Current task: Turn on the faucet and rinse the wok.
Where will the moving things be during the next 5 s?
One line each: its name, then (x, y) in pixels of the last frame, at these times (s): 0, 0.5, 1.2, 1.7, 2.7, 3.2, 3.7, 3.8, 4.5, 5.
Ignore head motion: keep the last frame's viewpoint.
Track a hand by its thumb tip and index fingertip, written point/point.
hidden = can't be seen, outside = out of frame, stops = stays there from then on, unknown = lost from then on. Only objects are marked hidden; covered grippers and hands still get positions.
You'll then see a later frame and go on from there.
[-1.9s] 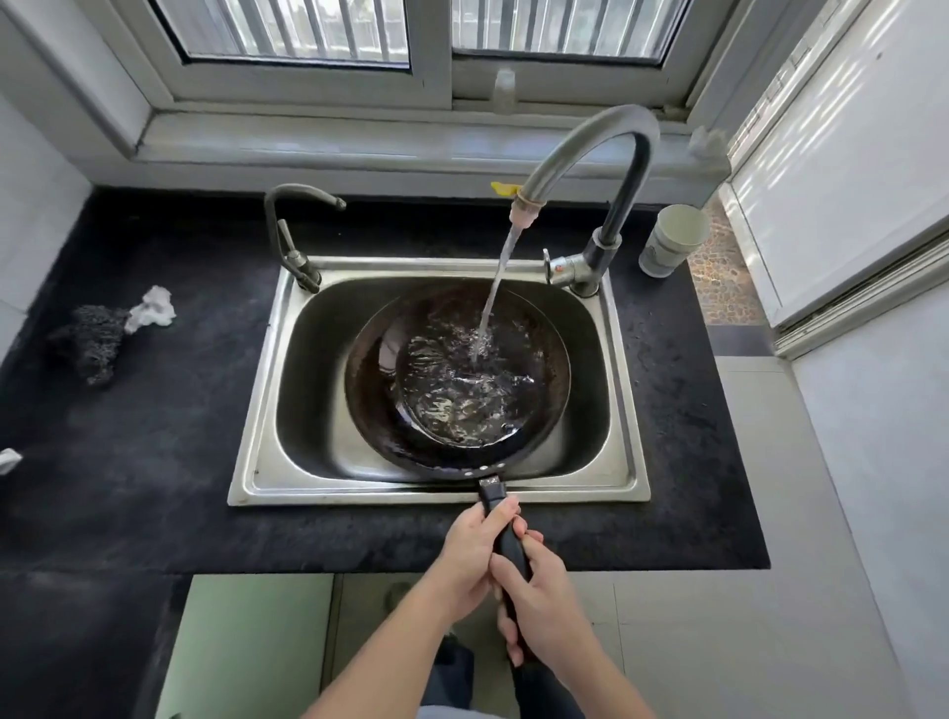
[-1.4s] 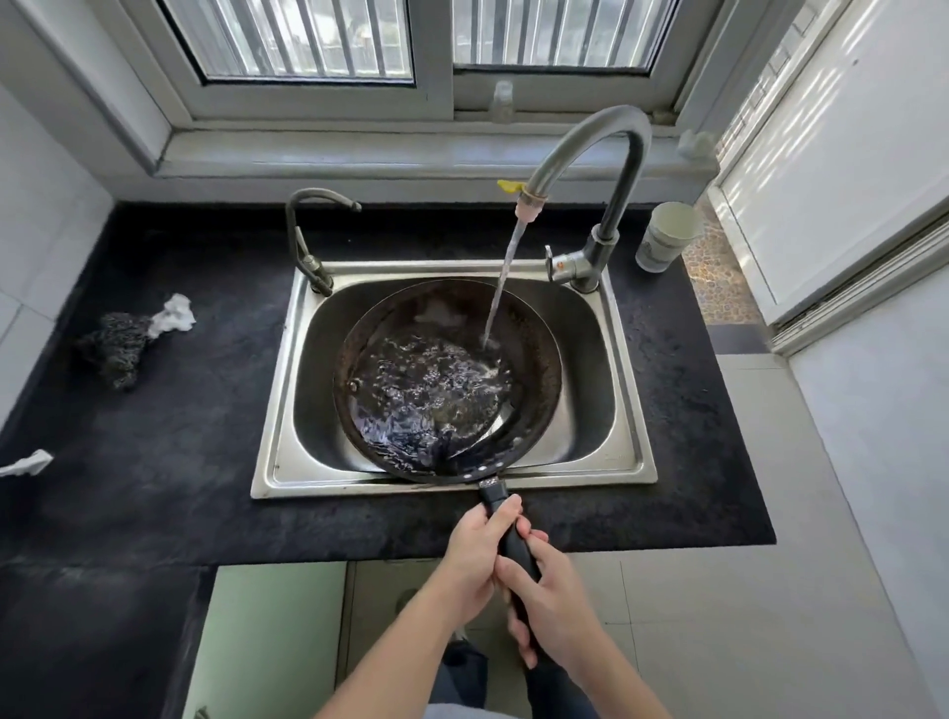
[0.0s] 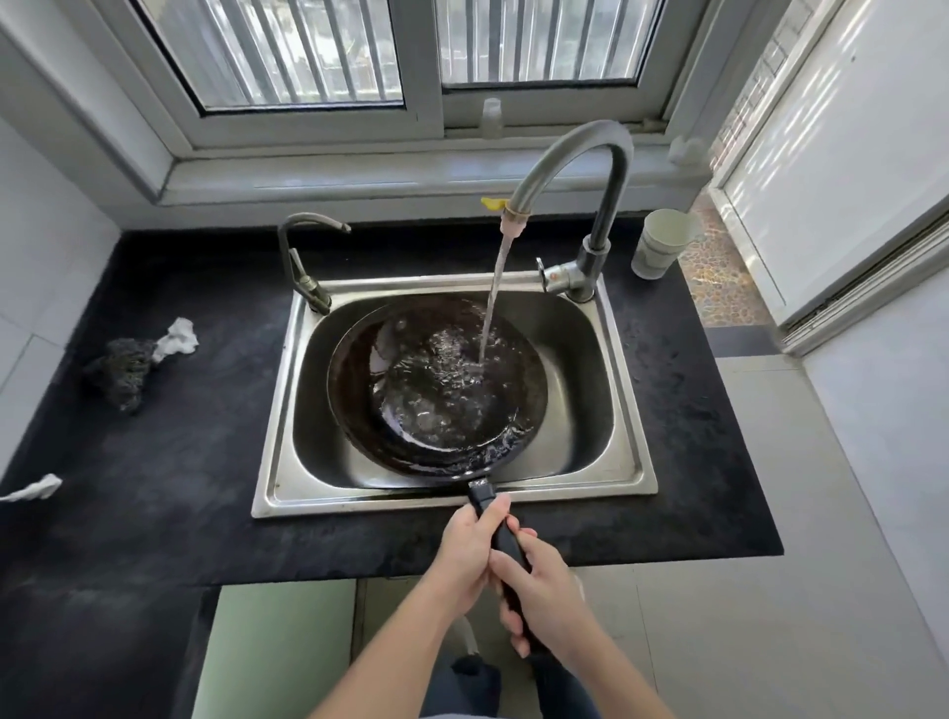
dark wok with black handle: (437, 385) (432, 397) (440, 401) (414, 406) (374, 389) (410, 373) (418, 401) (424, 400) (498, 376) (510, 365)
left hand: (509, 502)/(511, 520) (507, 513)/(507, 530) (521, 511)/(524, 526) (505, 498)/(517, 508) (494, 502)/(487, 498) (492, 485)/(477, 469) (490, 499)/(494, 497) (494, 502)/(496, 502) (550, 465)/(544, 471) (572, 446)/(559, 463)
right hand: (490, 557)/(494, 576) (486, 568)/(491, 585) (516, 555)/(530, 575) (514, 552)/(536, 580) (503, 575)/(501, 539) (480, 541)/(473, 505) (469, 559)/(466, 547) (470, 560)/(471, 541) (523, 509)/(515, 515) (539, 484)/(530, 486)

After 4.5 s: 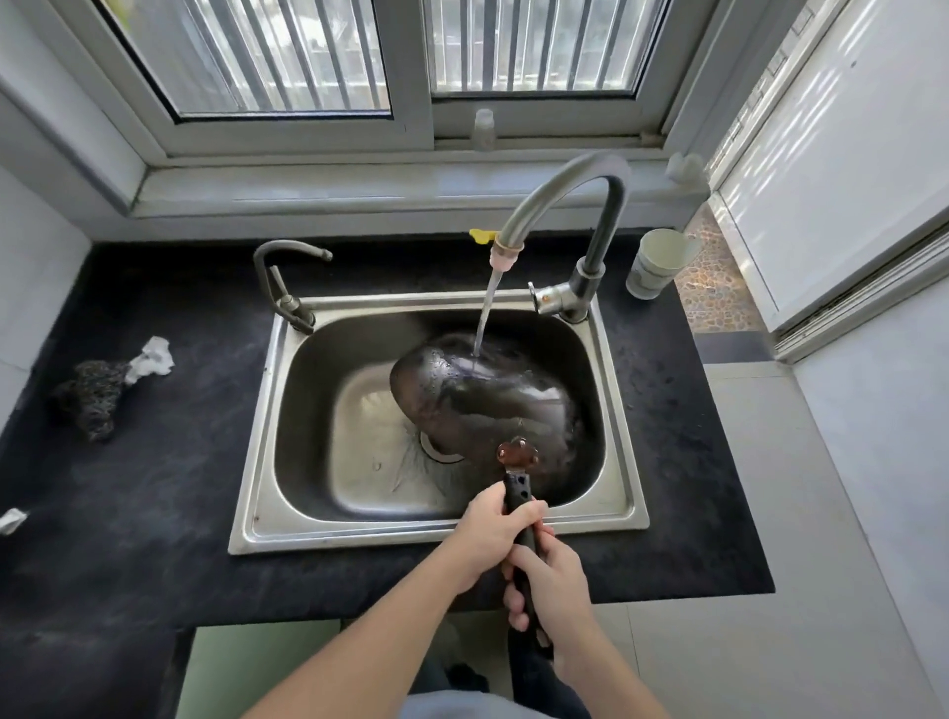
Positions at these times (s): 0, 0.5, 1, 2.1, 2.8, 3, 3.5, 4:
dark wok with black handle: (486, 409) (499, 398) (497, 389) (449, 379) (445, 382) (444, 390) (439, 393) (446, 374)
left hand: (540, 504)/(533, 508) (562, 486)/(549, 500) (558, 462)/(551, 485) (535, 416)/(545, 431) (554, 388)/(563, 394) (558, 388)/(564, 387) (561, 363)/(562, 370) (577, 346)/(564, 364)
right hand: (511, 552)/(503, 559) (528, 528)/(518, 529) (521, 505)/(516, 505) (527, 468)/(523, 470) (564, 433)/(566, 431) (576, 431)/(573, 420) (587, 395)/(589, 390) (594, 385)/(598, 389)

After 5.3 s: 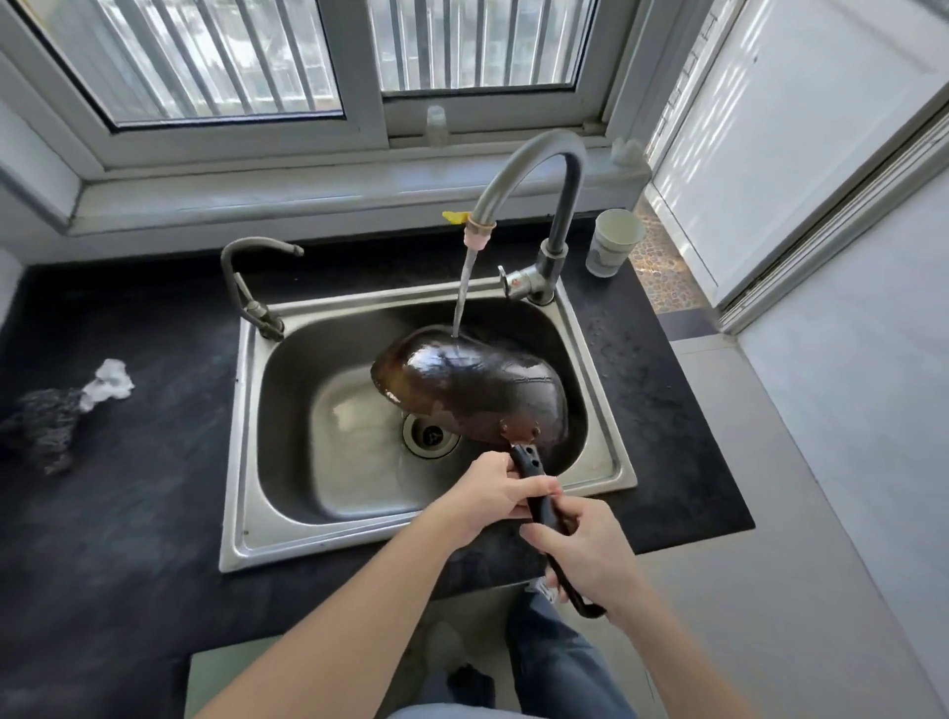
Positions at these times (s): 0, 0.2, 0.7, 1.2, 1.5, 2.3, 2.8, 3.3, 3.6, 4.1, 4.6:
dark wok with black handle: (470, 390) (465, 396) (424, 429) (393, 408) (410, 398) (460, 419) (412, 414) (390, 379) (384, 396) (380, 400) (395, 413)
left hand: (557, 485)/(550, 484) (541, 487)/(542, 494) (503, 534)/(501, 530) (467, 476)/(479, 482) (488, 442)/(497, 456) (541, 522)/(540, 522) (489, 501)/(490, 503) (471, 465)/(502, 465) (481, 476)/(490, 481) (480, 479)/(487, 490) (491, 509)/(505, 522)
right hand: (526, 527)/(529, 521) (509, 551)/(512, 526) (489, 603)/(481, 565) (470, 540)/(466, 521) (493, 504)/(487, 495) (518, 581)/(515, 556) (472, 562)/(472, 542) (474, 540)/(486, 553) (480, 549)/(490, 549) (467, 544)/(475, 518) (484, 573)/(487, 572)

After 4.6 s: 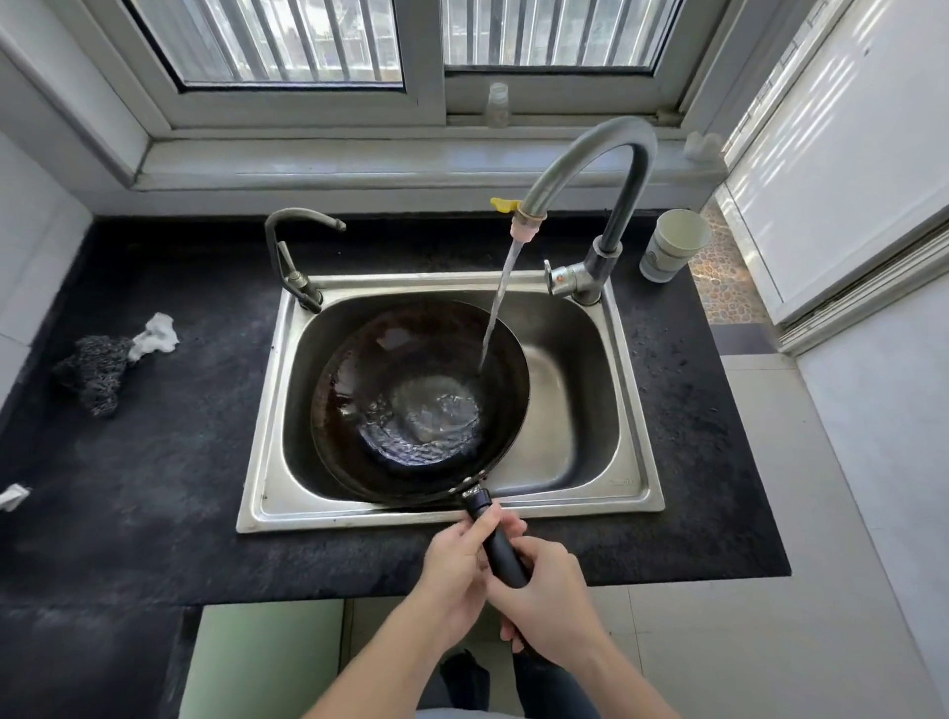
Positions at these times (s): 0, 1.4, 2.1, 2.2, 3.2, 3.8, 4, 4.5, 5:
dark wok with black handle: (420, 402) (439, 404) (438, 405) (438, 405) (428, 414) (449, 407) (452, 407) (456, 399) (455, 384)
left hand: (505, 513)/(519, 528) (507, 521)/(504, 534) (508, 519)/(502, 537) (509, 520)/(503, 538) (510, 535)/(504, 553) (506, 552)/(519, 565) (510, 553)/(520, 559) (507, 539)/(511, 549) (516, 525)/(520, 546)
right hand: (490, 579)/(492, 578) (534, 327)/(533, 263) (567, 324)/(561, 255) (572, 326)/(565, 258) (481, 624)/(488, 619) (465, 600)/(456, 589) (465, 605)/(460, 569) (474, 596)/(471, 606) (488, 580)/(487, 585)

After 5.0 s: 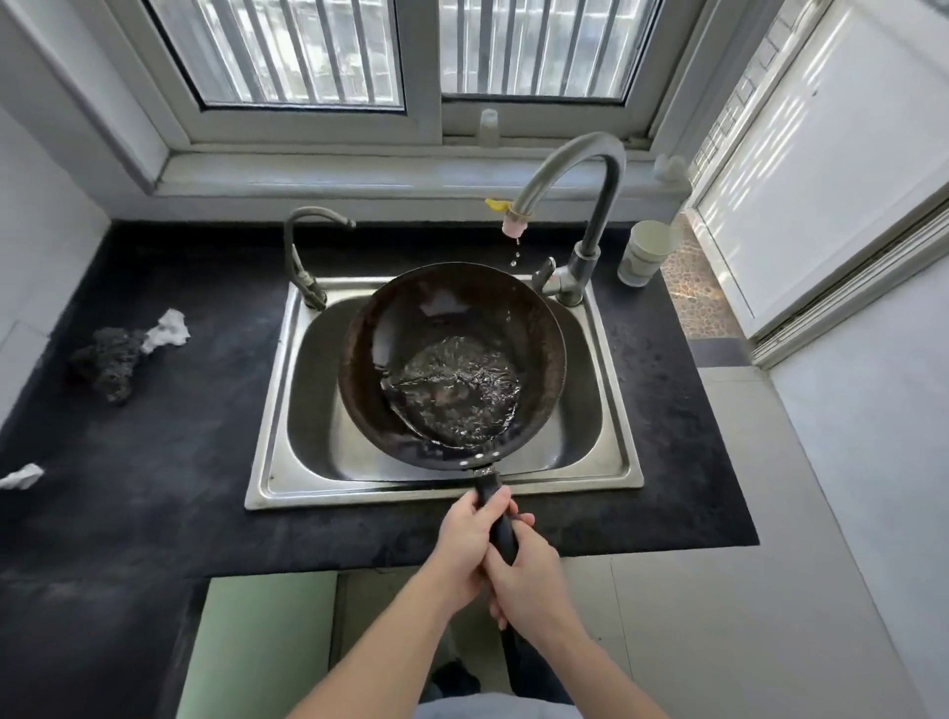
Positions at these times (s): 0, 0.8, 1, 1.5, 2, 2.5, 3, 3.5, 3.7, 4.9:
dark wok with black handle: (452, 366) (449, 369) (439, 360) (417, 386) (434, 363) (443, 387) (435, 377) (415, 377) (421, 384) (434, 379)
left hand: (509, 494)/(512, 512) (517, 491)/(514, 506) (511, 479)/(510, 491) (493, 504)/(491, 517) (503, 485)/(497, 496) (519, 506)/(519, 517) (517, 491)/(514, 502) (500, 479)/(501, 475) (504, 480)/(506, 479) (540, 463)/(521, 485)
right hand: (484, 542)/(482, 546) (492, 539)/(491, 546) (488, 527)/(490, 537) (470, 554)/(470, 563) (480, 531)/(484, 538) (497, 556)/(498, 557) (505, 550)/(509, 551) (504, 527)/(504, 527) (510, 525)/(514, 530) (536, 512)/(545, 532)

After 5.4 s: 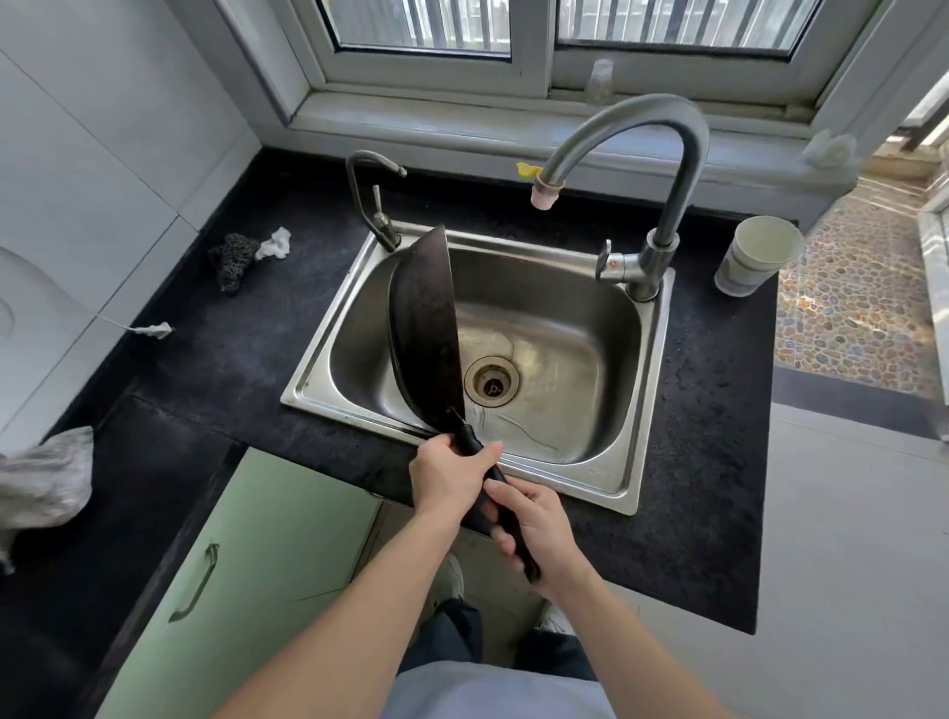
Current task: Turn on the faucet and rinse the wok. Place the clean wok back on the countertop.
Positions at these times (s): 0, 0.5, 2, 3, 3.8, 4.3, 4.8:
dark wok with black handle: (427, 332) (436, 330) (397, 358) (374, 364) (141, 642) outside hidden
left hand: (498, 443)/(481, 455) (510, 442)/(488, 455) (434, 488)/(439, 480) (422, 502)/(423, 517) (336, 710)/outside outside outside
right hand: (485, 488)/(481, 506) (497, 489)/(498, 511) (390, 532)/(401, 527) (379, 566)/(376, 577) outside outside unknown

